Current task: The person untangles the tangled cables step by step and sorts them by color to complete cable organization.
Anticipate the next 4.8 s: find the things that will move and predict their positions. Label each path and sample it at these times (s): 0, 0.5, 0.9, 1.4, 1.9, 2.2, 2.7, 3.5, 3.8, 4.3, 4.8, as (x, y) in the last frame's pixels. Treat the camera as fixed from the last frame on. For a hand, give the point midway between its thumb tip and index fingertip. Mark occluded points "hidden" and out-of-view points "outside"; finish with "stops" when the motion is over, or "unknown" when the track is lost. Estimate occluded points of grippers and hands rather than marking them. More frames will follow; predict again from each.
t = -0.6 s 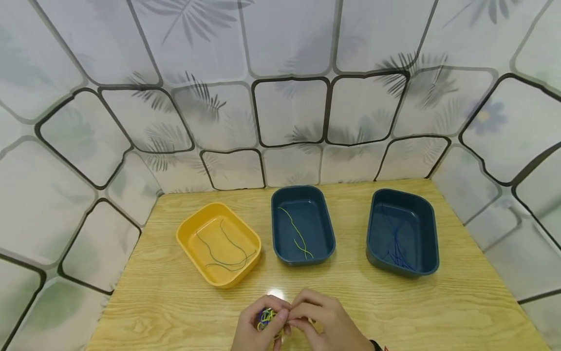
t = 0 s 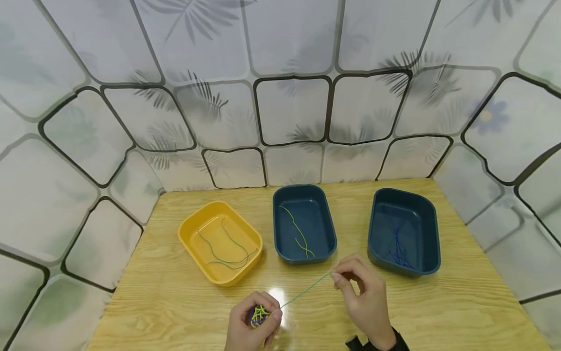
tangled bundle of colored cables: (259, 316) (247, 309) (258, 314) (255, 316) (210, 321) (223, 318) (228, 319) (229, 315) (235, 316) (251, 314) (253, 310)
thin green cable: (307, 290) (285, 276) (298, 292) (294, 282) (317, 229) (277, 236) (236, 248) (220, 261) (233, 262) stops
left hand: (274, 310) (266, 303) (276, 309) (270, 308) (232, 305) (243, 305) (248, 307) (249, 301) (239, 291) (264, 295) (267, 292)
right hand: (334, 273) (337, 255) (290, 302) (301, 280) (331, 232) (286, 238) (242, 249) (223, 267) (234, 299) (259, 306) (265, 303)

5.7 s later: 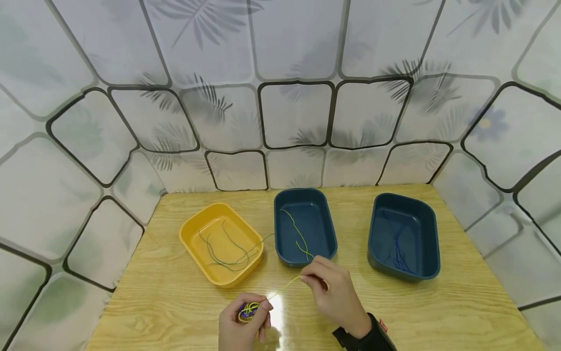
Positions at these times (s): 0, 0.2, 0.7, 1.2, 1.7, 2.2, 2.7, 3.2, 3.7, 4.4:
tangled bundle of colored cables: (248, 312) (255, 312) (259, 312) (239, 316) (250, 317) (256, 317) (259, 317) (259, 316) (257, 311) (267, 319)
thin yellow cable: (286, 286) (292, 281) (300, 277) (349, 235) (328, 220) (319, 214) (310, 213) (302, 224) stops
left hand: (270, 301) (274, 302) (276, 308) (255, 310) (267, 312) (274, 310) (276, 311) (277, 311) (276, 299) (288, 305)
right hand: (298, 280) (306, 272) (321, 259) (375, 228) (372, 215) (362, 207) (340, 211) (319, 237) (295, 281) (282, 312)

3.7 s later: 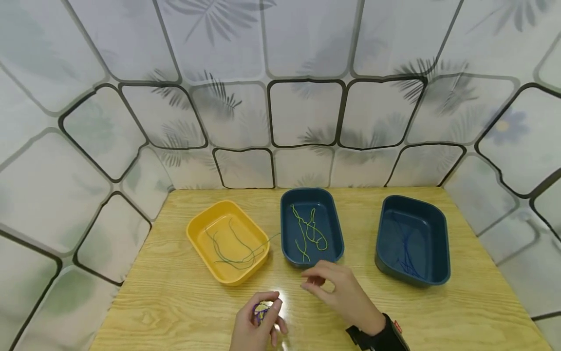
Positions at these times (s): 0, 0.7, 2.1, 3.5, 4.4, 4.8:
tangled bundle of colored cables: (262, 311) (272, 319) (264, 321) (277, 314) (282, 306) hidden
thin blue cable: hidden hidden (317, 281) (340, 274) (313, 290) (361, 285)
left hand: (281, 300) (294, 307) (283, 317) (291, 308) (284, 296) (267, 293)
right hand: (301, 282) (288, 314) (353, 253) (300, 300) (315, 291) (347, 266)

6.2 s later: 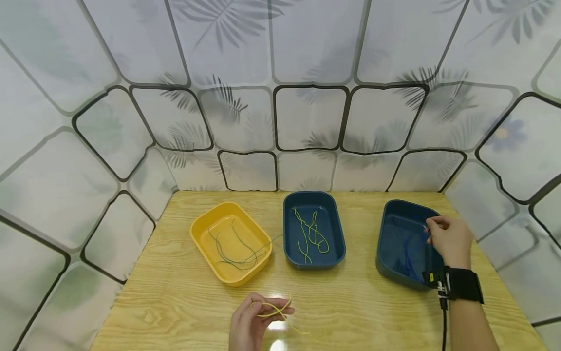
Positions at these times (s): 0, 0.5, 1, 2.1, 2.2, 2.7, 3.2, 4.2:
thin blue cable: (417, 246) (406, 250) (401, 249) stops
thin yellow cable: (279, 310) (277, 307) (280, 298) (226, 295) (222, 295) (253, 293) (270, 296) (316, 221)
right hand: (428, 219) (418, 220) (304, 293) (358, 274) (357, 274) (296, 297) (304, 290) (326, 235)

